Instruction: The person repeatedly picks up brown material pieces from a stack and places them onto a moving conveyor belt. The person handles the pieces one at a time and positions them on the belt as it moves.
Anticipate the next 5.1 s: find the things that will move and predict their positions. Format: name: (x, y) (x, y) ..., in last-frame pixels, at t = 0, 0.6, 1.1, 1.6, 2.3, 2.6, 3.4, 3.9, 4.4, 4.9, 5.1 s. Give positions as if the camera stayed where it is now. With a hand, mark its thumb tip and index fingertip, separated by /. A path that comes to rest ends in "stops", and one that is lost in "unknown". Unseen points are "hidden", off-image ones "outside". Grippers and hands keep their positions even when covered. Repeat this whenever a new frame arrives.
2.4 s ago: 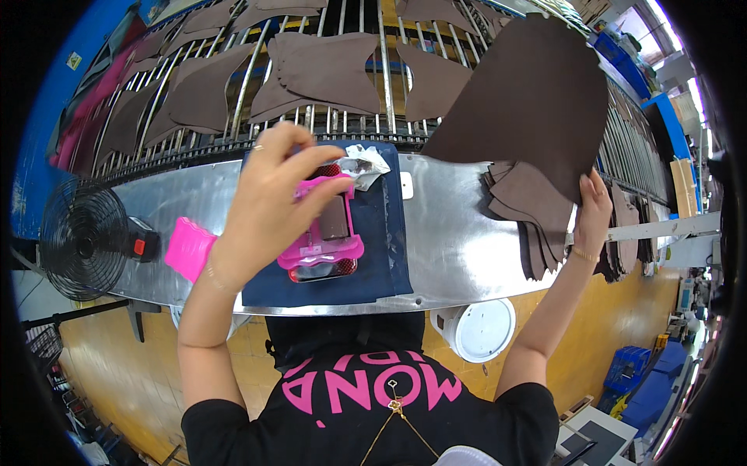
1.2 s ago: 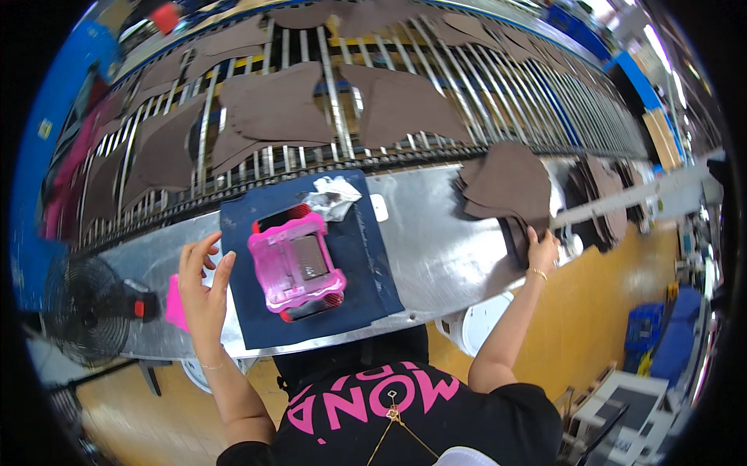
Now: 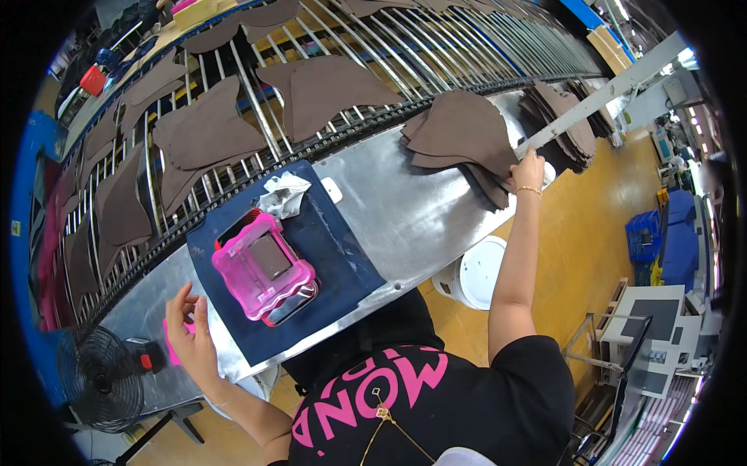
brown material piece: (469, 130) (465, 118) (203, 155) (164, 192) (358, 137) (397, 117) (296, 51) (263, 87) stops
left hand: (201, 300)/(190, 286) (211, 290)/(198, 274) (170, 276)/(167, 254) (110, 332)/(107, 323) (262, 253)/(255, 246) (298, 214)/(287, 208) (196, 53)/(191, 8) (159, 287)/(138, 270) (181, 276)/(168, 257) (198, 288)/(190, 277) (200, 289)/(197, 279)
right hand: (518, 164)/(526, 149) (514, 142)/(514, 132) (345, 159)/(329, 143) (265, 247)/(262, 230) (437, 178)/(452, 181) (475, 163)/(477, 147) (344, 82)/(339, 75) (343, 74)/(350, 78) (503, 155)/(517, 156) (498, 154)/(515, 154) (501, 153)/(518, 149)

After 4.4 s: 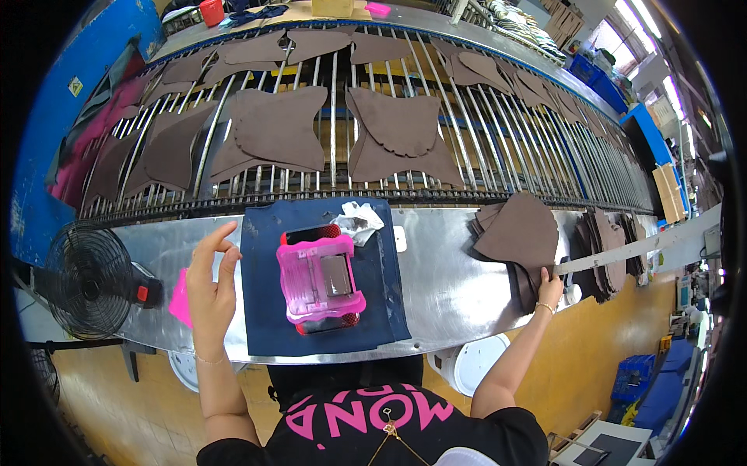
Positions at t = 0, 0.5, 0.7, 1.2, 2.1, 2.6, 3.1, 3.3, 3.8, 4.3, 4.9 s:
brown material piece: (521, 231) (523, 232) (522, 233) (511, 164) (275, 181) (450, 266) (540, 217) (537, 139) (388, 137) (398, 126) (379, 142)
left hand: (237, 250)/(233, 227) (249, 270)/(247, 257) (252, 272)/(252, 262) (266, 252)/(256, 223) (173, 272)/(175, 267) (317, 275)/(316, 264) (410, 143)/(411, 139) (430, 53)/(426, 47) (390, 73)/(397, 66) (299, 149)/(316, 122) (213, 228)/(208, 206)
right hand: (541, 267)/(552, 273) (538, 266)/(551, 271) (541, 266)/(556, 267) (564, 229)/(561, 217) (359, 258)/(353, 252) (469, 271)/(473, 268) (535, 231)/(554, 226) (521, 183)/(578, 179) (400, 144)/(404, 142) (392, 161)/(401, 154) (396, 154)/(387, 167)

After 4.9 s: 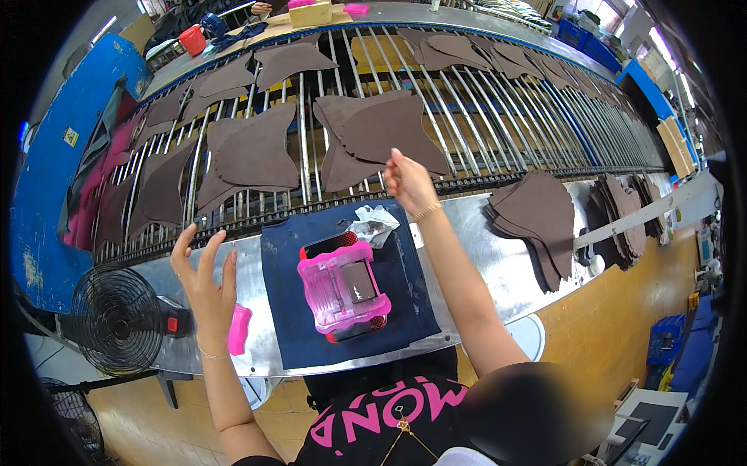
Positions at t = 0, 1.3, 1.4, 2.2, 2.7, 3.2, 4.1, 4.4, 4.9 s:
brown material piece: (538, 210) (546, 162) (520, 130) (279, 185) (425, 237) (530, 178) (462, 134) stops
brown material piece: hidden (525, 228) (525, 228) (525, 228) (525, 228) (525, 228) (525, 228) (525, 228) (539, 221)
left hand: (229, 254)/(221, 234) (266, 259)/(258, 239) (281, 247)/(265, 223) (169, 305)/(165, 297) (293, 286)/(288, 278) (386, 254)/(385, 230) (267, 294)/(255, 270) (279, 281)/(283, 258) (272, 290)/(267, 269)
right hand: (400, 151)/(393, 165) (580, 220)/(578, 211) (569, 207)/(564, 197) (356, 269)/(355, 257) (457, 264)/(457, 259) (553, 240)/(553, 226) (529, 175)/(521, 172) (561, 245)/(572, 244) (557, 244)/(571, 245)

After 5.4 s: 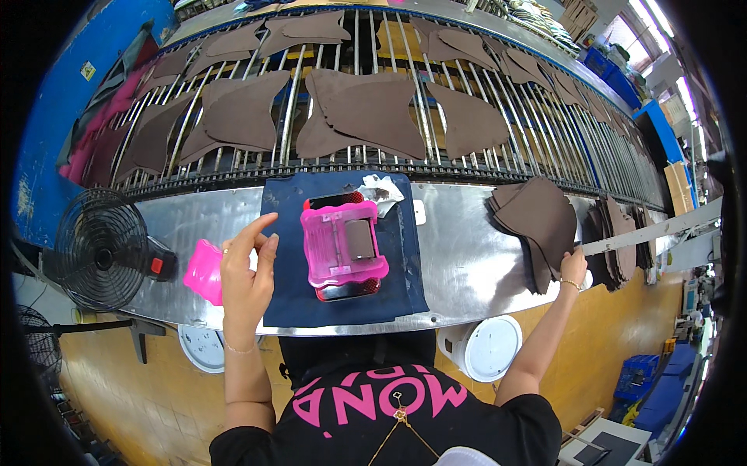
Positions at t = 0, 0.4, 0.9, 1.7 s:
brown material piece: (543, 216) (518, 128) (287, 121) (486, 213)
left hand: (272, 240)/(270, 218) (298, 212)/(271, 171) (156, 233)/(159, 224) (347, 231)/(346, 224)
right hand: (565, 250)/(574, 246) (575, 208)/(580, 202) (358, 224)/(363, 204) (512, 239)/(512, 237)

